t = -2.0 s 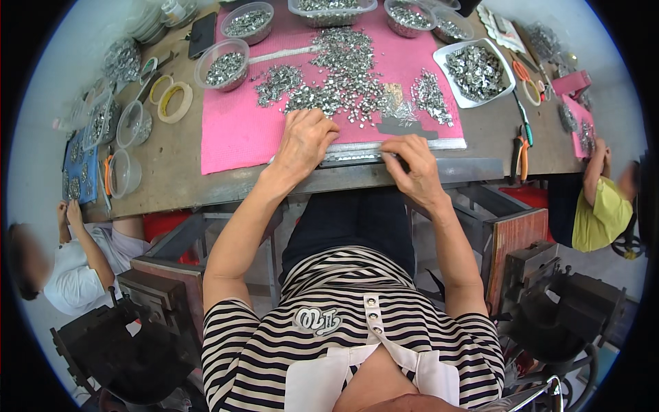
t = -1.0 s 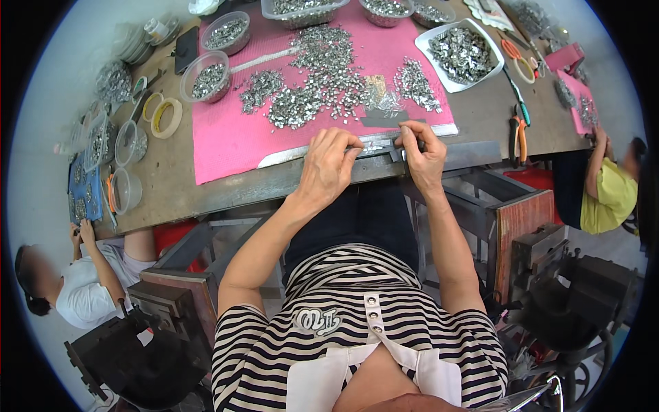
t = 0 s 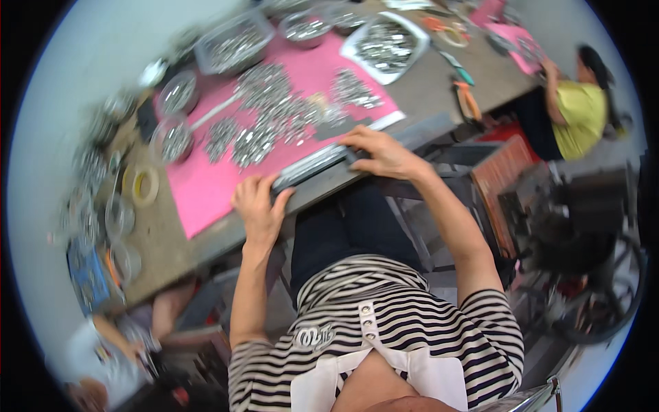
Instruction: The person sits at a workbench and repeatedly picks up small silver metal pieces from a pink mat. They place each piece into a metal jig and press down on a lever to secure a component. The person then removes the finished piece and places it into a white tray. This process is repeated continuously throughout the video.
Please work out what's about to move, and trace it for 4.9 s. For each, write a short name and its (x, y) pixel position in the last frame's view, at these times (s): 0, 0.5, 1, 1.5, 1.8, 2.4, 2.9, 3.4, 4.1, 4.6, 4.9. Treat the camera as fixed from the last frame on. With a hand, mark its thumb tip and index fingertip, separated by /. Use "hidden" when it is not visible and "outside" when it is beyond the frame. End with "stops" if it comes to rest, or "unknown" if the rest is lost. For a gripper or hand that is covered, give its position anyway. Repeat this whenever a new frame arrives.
long hinged metal jig: (312, 167) (432, 167) (525, 200) (527, 200) (526, 201) (530, 198) (530, 199) (524, 196) (504, 189) (356, 170) (336, 172)
large dark press handwheel: (592, 286) (592, 286) (592, 286) (592, 286) (630, 248) (622, 254) (614, 274) (606, 282) stops
left hand: (290, 192)/(275, 176) (403, 164)/(405, 149) (527, 176)/(534, 171) (522, 215)/(530, 184) (515, 228)/(531, 186) (522, 230)/(534, 190) (521, 228)/(536, 188) (529, 183)/(539, 176) (496, 187)/(502, 178) (347, 182)/(345, 166) (325, 182)/(323, 166)
right hand: (351, 168)/(338, 142) (456, 202)/(469, 179) (509, 218)/(526, 230) (566, 344)/(570, 351) (572, 329)/(570, 335) (589, 333)/(590, 338) (612, 327)/(612, 332) unknown

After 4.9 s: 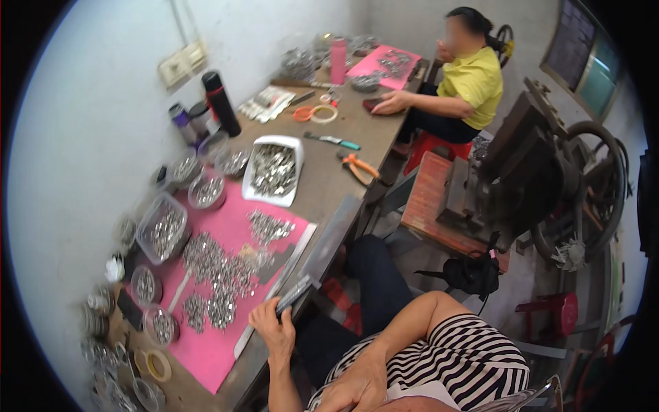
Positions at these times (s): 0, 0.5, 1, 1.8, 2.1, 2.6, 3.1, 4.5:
long hinged metal jig: (293, 295) (252, 306) (251, 312) (250, 325) (249, 320) (253, 314) (242, 326) (242, 326)
left hand: (289, 308)/(279, 298) (281, 312)/(268, 303) (270, 310)/(260, 301) (258, 355)/(253, 349) (275, 319)/(249, 311) (275, 317)/(252, 309) (283, 255)/(268, 241) (271, 255)/(269, 253)
right hand: outside (297, 292)/(286, 275) (293, 287)/(278, 272) (293, 292)/(282, 275) (289, 284)/(281, 277) (280, 197)/(273, 189) (289, 247)/(274, 242) (287, 247)/(286, 243)

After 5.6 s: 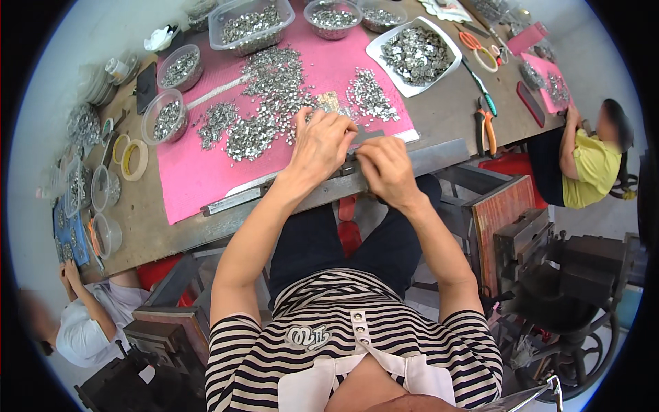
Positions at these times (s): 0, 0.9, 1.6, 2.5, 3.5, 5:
left hand: (352, 135)/(351, 130) (365, 125)/(364, 122) (315, 167)/(313, 163) (304, 160)/(306, 153) (270, 166)/(263, 156) (269, 163)/(266, 161)
right hand: (361, 158)/(363, 151) (396, 129)/(394, 124) (381, 123)/(383, 120) (346, 161)/(346, 155) (340, 152)/(339, 146) (321, 155)/(320, 150)

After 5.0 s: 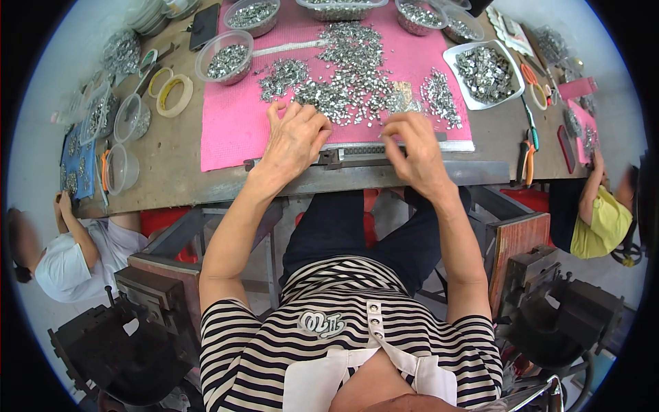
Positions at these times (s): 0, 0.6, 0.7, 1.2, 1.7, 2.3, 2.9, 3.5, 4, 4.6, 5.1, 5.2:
left hand: (327, 133)/(325, 129) (332, 135)/(332, 134) (333, 137)/(333, 135) (327, 131)/(328, 130) (345, 154)/(343, 150) (347, 155)/(344, 150) (341, 122)/(342, 118) (339, 125)/(341, 123) (350, 145)/(349, 142) (349, 141)/(349, 136) (335, 125)/(333, 121) (337, 125)/(335, 121)
right hand: (386, 140)/(388, 134) (369, 148)/(367, 142) (383, 138)/(379, 130) (418, 109)/(409, 106) (402, 124)/(398, 120) (357, 123)/(357, 119) (367, 153)/(369, 149) (367, 126)/(367, 122) (362, 124)/(366, 122) (371, 134)/(375, 132) (373, 156)/(374, 151) (373, 155)/(373, 150)

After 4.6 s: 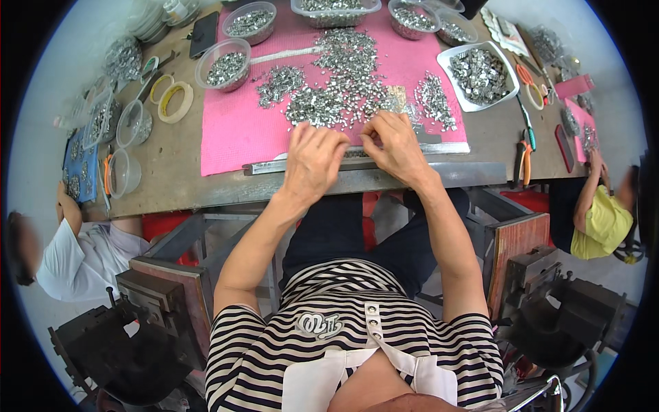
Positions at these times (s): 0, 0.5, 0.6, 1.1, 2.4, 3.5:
left hand: (343, 146)/(343, 141) (329, 130)/(328, 126) (332, 130)/(329, 126) (335, 129)/(333, 126) (328, 131)/(328, 126) (369, 156)/(367, 152)
right hand: (365, 138)/(369, 136) (367, 159)/(368, 155) (367, 159)/(367, 153) (353, 127)/(354, 123) (370, 143)/(370, 139) (384, 157)/(386, 152)

